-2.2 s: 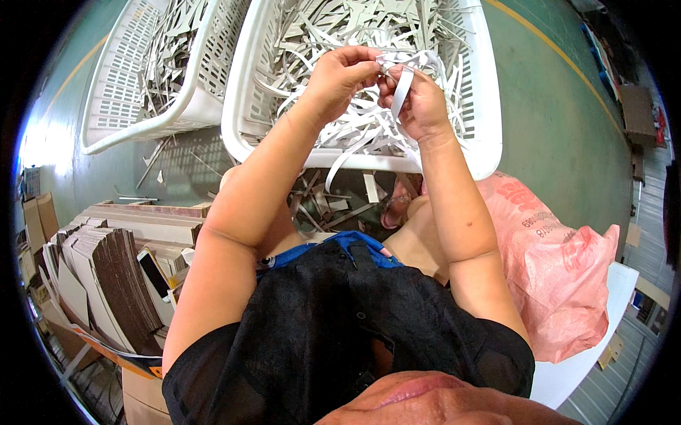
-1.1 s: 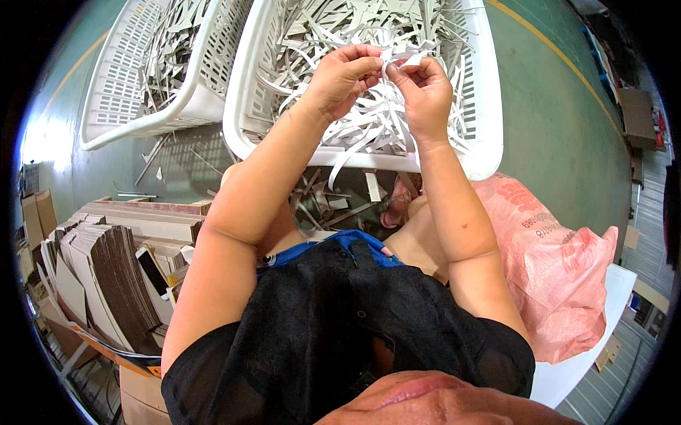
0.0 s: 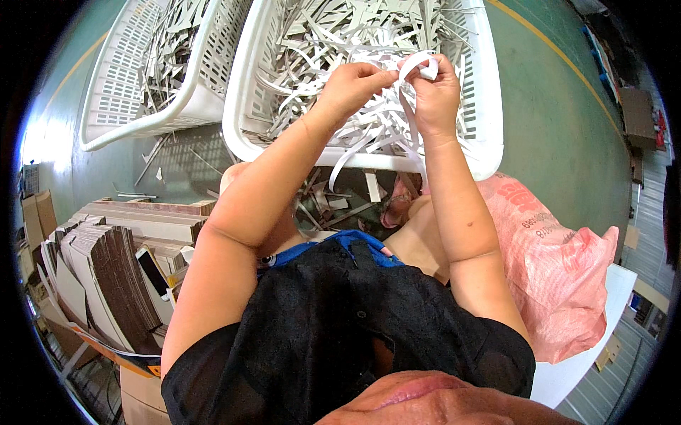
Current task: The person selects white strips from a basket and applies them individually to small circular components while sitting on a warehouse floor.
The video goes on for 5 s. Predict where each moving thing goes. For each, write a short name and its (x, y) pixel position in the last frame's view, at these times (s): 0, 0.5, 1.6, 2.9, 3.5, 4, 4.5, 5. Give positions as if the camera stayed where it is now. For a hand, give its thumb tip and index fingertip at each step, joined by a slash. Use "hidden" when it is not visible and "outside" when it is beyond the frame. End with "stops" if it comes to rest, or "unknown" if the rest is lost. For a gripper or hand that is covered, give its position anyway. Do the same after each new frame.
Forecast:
knotted white ribbon strip: (410, 68) (403, 70) (392, 79) (403, 67) (401, 61) (423, 61) (381, 72) (385, 69)
left hand: (392, 78)/(387, 79) (386, 64)/(392, 64) (380, 68)/(379, 64) (383, 65)/(388, 59) (360, 46)/(361, 42) (347, 42)/(343, 39) (363, 56)/(361, 52) (361, 51)/(358, 47)
right hand: (403, 68)/(415, 64) (395, 72)/(405, 68) (395, 83)/(395, 67) (396, 67)/(392, 71) (430, 52)/(407, 60) (488, 68)/(503, 63) (377, 86)/(388, 56) (395, 75)/(381, 63)

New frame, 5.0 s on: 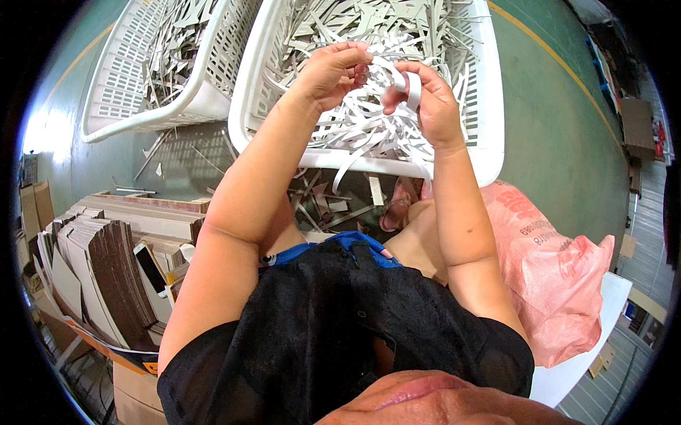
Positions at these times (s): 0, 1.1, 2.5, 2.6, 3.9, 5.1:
left hand: (371, 56)/(368, 52) (385, 72)/(383, 67) (388, 71)/(389, 61) stops
right hand: (403, 81)/(390, 69) (382, 92)/(389, 73) (398, 69)/(405, 72) (399, 68)/(406, 70) (399, 73)/(411, 68) (397, 79)/(399, 76)

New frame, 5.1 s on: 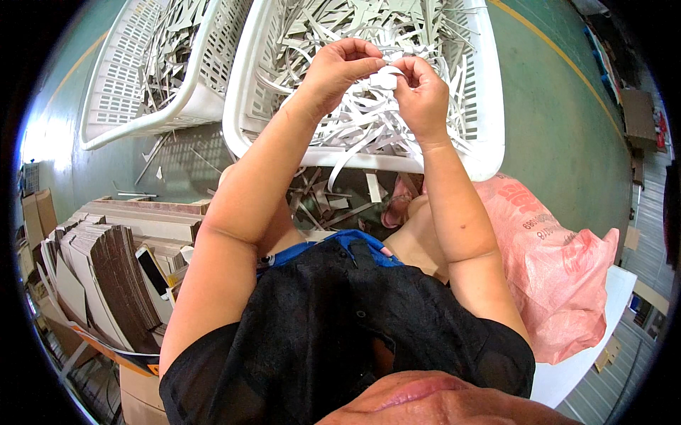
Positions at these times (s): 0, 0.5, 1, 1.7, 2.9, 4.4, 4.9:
knotted white ribbon strip: (386, 74) (396, 71) (415, 52) (378, 69) (383, 63) (387, 65) (384, 68)
left hand: (379, 63)/(377, 55) (379, 58)/(378, 50) (289, 24)/(285, 19) (367, 57)/(365, 49) (376, 65)/(372, 55) (383, 71)/(379, 59) (379, 73)/(377, 64)
right hand: (391, 73)/(392, 70) (393, 67)/(393, 68) (503, 75)/(496, 77) (389, 87)/(391, 74) (387, 75)/(389, 71) (394, 69)/(397, 70) (390, 74)/(398, 74)

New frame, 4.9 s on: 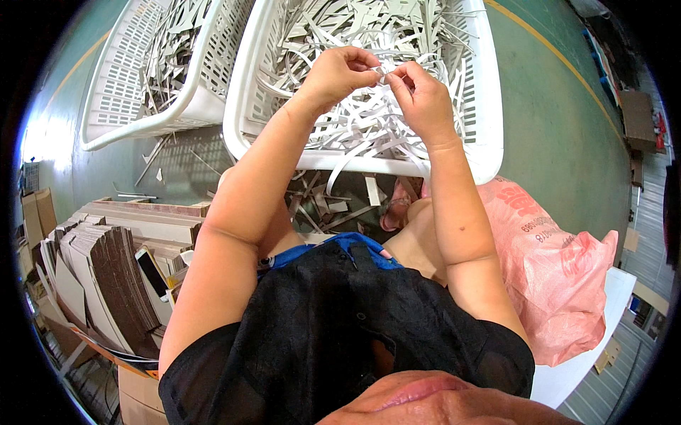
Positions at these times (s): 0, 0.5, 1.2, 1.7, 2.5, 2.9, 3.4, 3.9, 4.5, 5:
knotted white ribbon strip: (383, 72) (378, 68) (378, 69) (384, 63) (384, 70) (347, 40) (365, 75) (371, 78) (364, 81) (393, 71)
left hand: (379, 77)/(376, 68) (374, 69)/(370, 65) (372, 65)/(370, 62) (379, 63)/(377, 55) (375, 61)/(370, 51) (264, 13)/(255, 11) (351, 58)/(352, 51) (358, 58)/(356, 49) (361, 66)/(361, 54) (374, 68)/(371, 55)
right hand: (390, 78)/(397, 78) (382, 87)/(381, 70) (378, 80)/(382, 70) (384, 70)/(393, 73) (378, 77)/(382, 76) (416, 76)/(420, 72) (381, 87)/(371, 66) (374, 80)/(381, 76) (373, 89)/(370, 73) (387, 73)/(396, 72)

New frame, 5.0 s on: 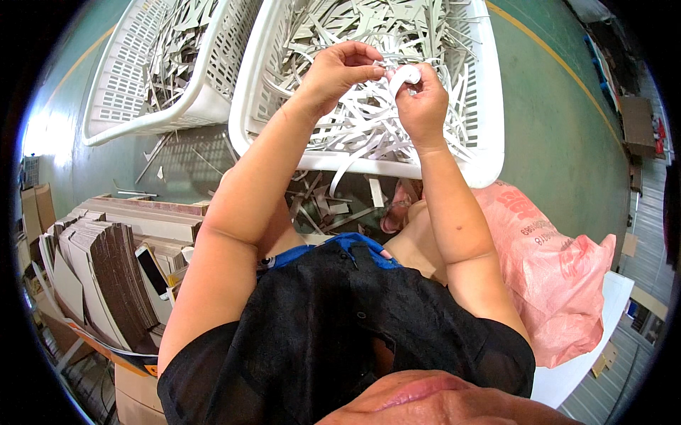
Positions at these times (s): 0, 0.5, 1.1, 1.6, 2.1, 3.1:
knotted white ribbon strip: (399, 74) (398, 79) (397, 84) (401, 83) (400, 83) (384, 63)
left hand: (381, 71)/(378, 59) (385, 78)/(384, 65) (376, 71)/(376, 62) (385, 75)/(385, 63) (387, 83)/(386, 69) (357, 49)/(352, 40)
right hand: (393, 77)/(402, 76) (393, 77)/(398, 72) (384, 80)/(393, 75) (391, 72)/(401, 79) (392, 73)/(398, 73) (411, 63)/(390, 58)

